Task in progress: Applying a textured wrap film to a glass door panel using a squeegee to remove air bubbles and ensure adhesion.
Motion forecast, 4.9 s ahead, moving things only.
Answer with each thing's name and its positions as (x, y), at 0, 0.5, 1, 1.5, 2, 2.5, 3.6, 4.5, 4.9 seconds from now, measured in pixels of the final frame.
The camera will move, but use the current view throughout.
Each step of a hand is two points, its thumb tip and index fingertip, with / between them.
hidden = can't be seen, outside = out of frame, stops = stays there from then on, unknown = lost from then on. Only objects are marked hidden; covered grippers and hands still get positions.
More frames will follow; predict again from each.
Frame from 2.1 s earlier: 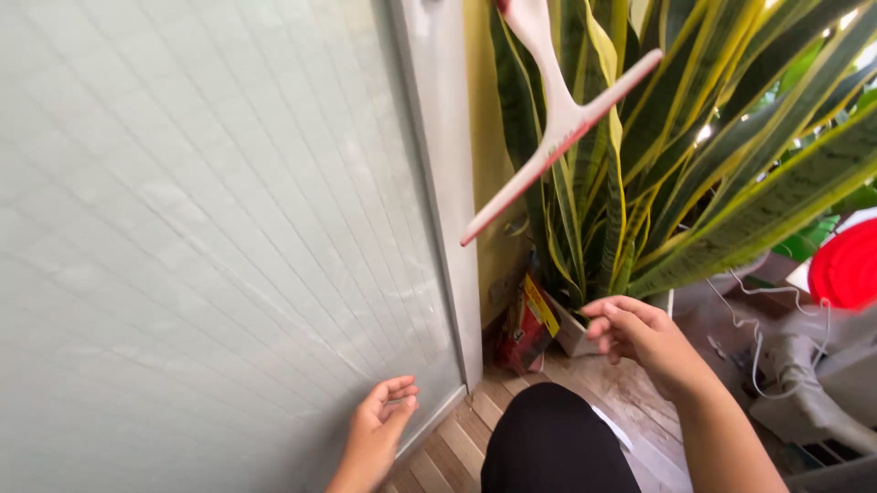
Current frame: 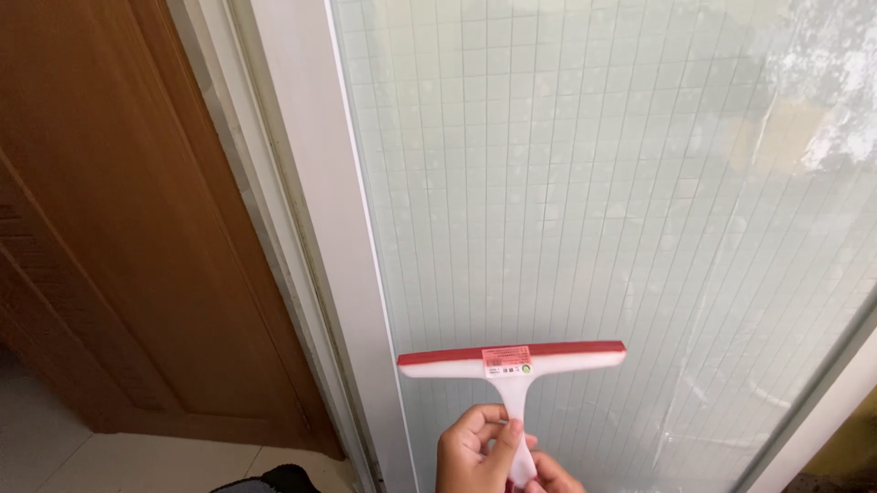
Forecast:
red and white squeegee: (511, 379) (509, 282) (508, 288) (505, 288) (504, 291) (504, 294) (504, 307) (503, 319) (502, 326)
left hand: (520, 422)/(520, 424) (498, 323)/(529, 350) (491, 313)/(514, 350) (490, 315)/(512, 354) (489, 319)/(511, 358) (488, 323)/(510, 361) (488, 334)/(510, 371) (487, 344)/(508, 380) (488, 350)/(507, 385)
right hand: (522, 477)/(499, 465) (505, 348)/(497, 387) (496, 338)/(487, 374) (494, 337)/(486, 371) (494, 342)/(485, 373) (492, 344)/(485, 377) (493, 355)/(484, 386) (490, 365)/(482, 395) (491, 370)/(483, 401)

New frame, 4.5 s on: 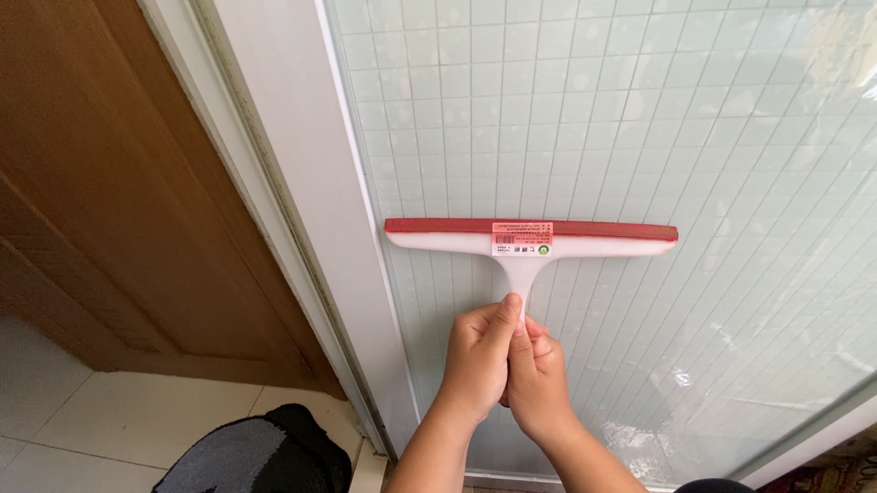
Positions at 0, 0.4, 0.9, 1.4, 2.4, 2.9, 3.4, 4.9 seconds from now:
red and white squeegee: (522, 260) (520, 269) (520, 281) (518, 297) (521, 310) (520, 310) (519, 315) (516, 350)
left hand: (515, 296)/(539, 340) (516, 303)/(537, 346) (515, 314)/(536, 353) (515, 328)/(535, 365) (513, 306)/(521, 346) (514, 298)/(510, 347) (513, 304)/(510, 354) (505, 342)/(512, 383)
right hand: (514, 319)/(503, 354) (514, 325)/(504, 361) (515, 336)/(501, 369) (513, 348)/(501, 376) (521, 329)/(515, 382) (524, 316)/(504, 371) (523, 321)/(505, 381) (520, 354)/(515, 407)

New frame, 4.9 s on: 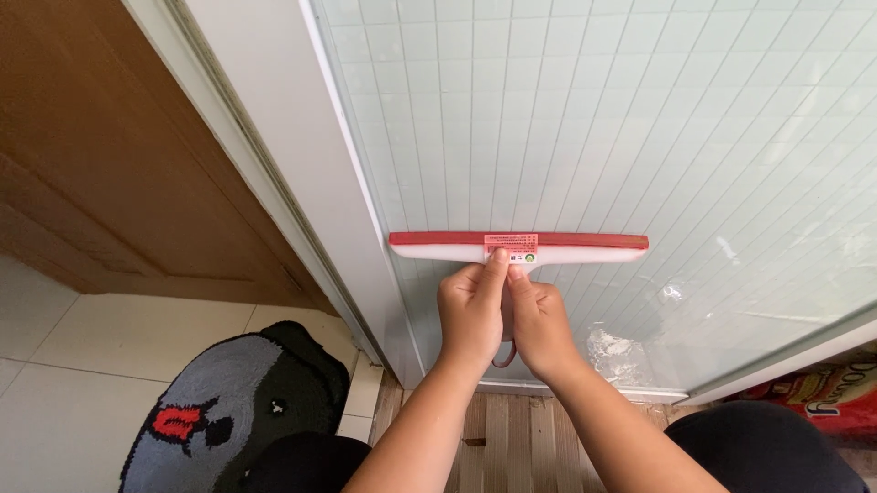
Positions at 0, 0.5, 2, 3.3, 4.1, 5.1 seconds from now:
red and white squeegee: (511, 264) (508, 274) (502, 317) (496, 350) (496, 352) (579, 342)
left hand: (500, 256)/(505, 299) (498, 266)/(507, 303) (497, 304)/(504, 342) (492, 339)/(498, 371) (492, 344)/(507, 364) (574, 341)/(589, 372)
right hand: (515, 269)/(507, 323) (511, 280)/(504, 332) (504, 322)/(498, 365) (497, 357)/(493, 394) (496, 357)/(491, 394) (583, 345)/(578, 377)

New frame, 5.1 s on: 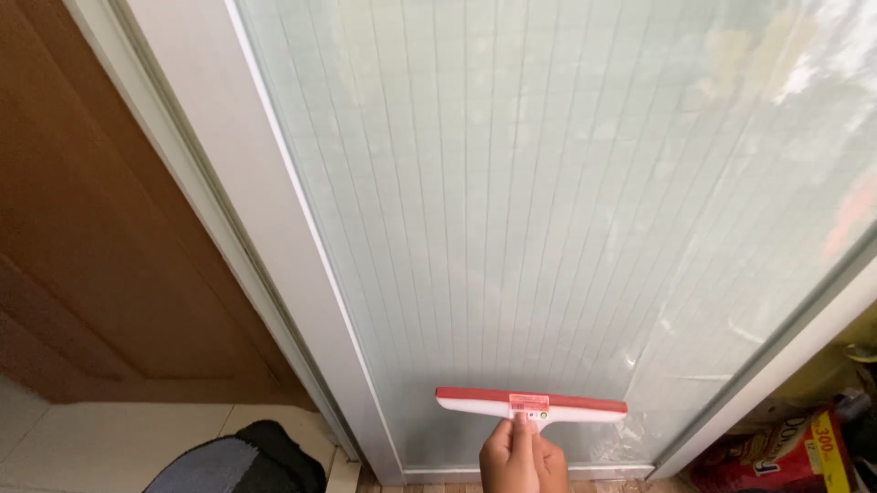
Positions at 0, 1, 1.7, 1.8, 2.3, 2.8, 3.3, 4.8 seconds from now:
red and white squeegee: (528, 416) (628, 168) (622, 172) (622, 172) (618, 179) (615, 192) (614, 201) (597, 256)
left hand: (518, 415)/(535, 442) (616, 160)/(628, 218) (608, 163)/(618, 216) (608, 164)/(617, 218) (603, 172)/(613, 221) (600, 186)/(612, 237) (601, 196)/(612, 246) (596, 250)/(606, 298)
right hand: (534, 420)/(534, 452) (648, 165)/(638, 231) (631, 168)/(613, 237) (630, 171)/(612, 239) (632, 182)/(611, 247) (628, 189)/(614, 256) (624, 196)/(615, 263) (603, 262)/(600, 315)

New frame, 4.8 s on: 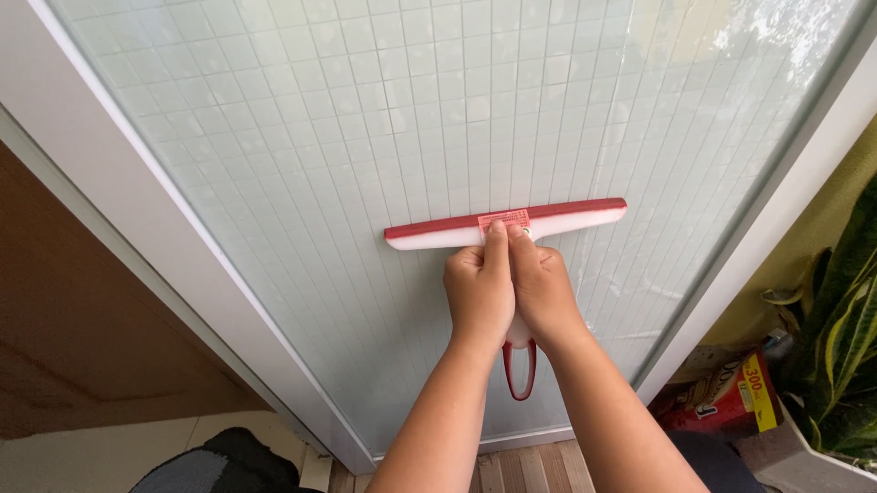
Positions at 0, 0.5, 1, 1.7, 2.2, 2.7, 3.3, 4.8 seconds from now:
red and white squeegee: (506, 236) (508, 266) (509, 302) (511, 330) (513, 355) (511, 385) (510, 405) (644, 143)
left hand: (502, 231)/(518, 276) (504, 263)/(519, 305) (507, 293)/(519, 332) (507, 323)/(519, 357) (508, 346)/(521, 375) (507, 379)/(519, 386) (507, 396)/(515, 400) (635, 142)/(643, 191)
right hand: (514, 240)/(513, 293) (517, 270)/(515, 317) (516, 294)/(515, 338) (517, 327)/(517, 368) (519, 354)/(520, 393) (518, 382)/(517, 417) (513, 400)/(509, 435) (662, 123)/(640, 202)

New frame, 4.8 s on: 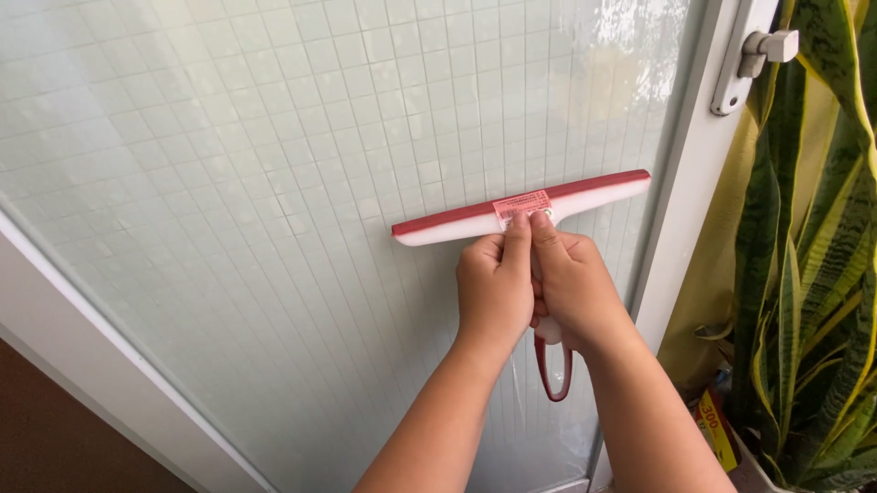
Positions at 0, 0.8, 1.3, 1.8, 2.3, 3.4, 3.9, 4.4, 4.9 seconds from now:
red and white squeegee: (526, 225) (529, 215) (530, 223) (533, 237) (536, 254) (541, 285) (543, 307) (548, 340) (550, 341)
left hand: (521, 223)/(539, 264) (521, 209)/(538, 248) (521, 220)/(539, 256) (527, 238)/(543, 272) (533, 252)/(549, 287) (536, 279)/(553, 315) (541, 295)/(557, 332) (549, 325)/(562, 358) (544, 335)/(556, 366)
right hand: (533, 209)/(527, 278) (537, 202)/(524, 267) (538, 209)/(532, 277) (539, 223)/(543, 290) (542, 242)/(543, 306) (547, 276)/(543, 333) (549, 299)/(544, 354) (553, 332)/(550, 382) (554, 336)/(552, 384)

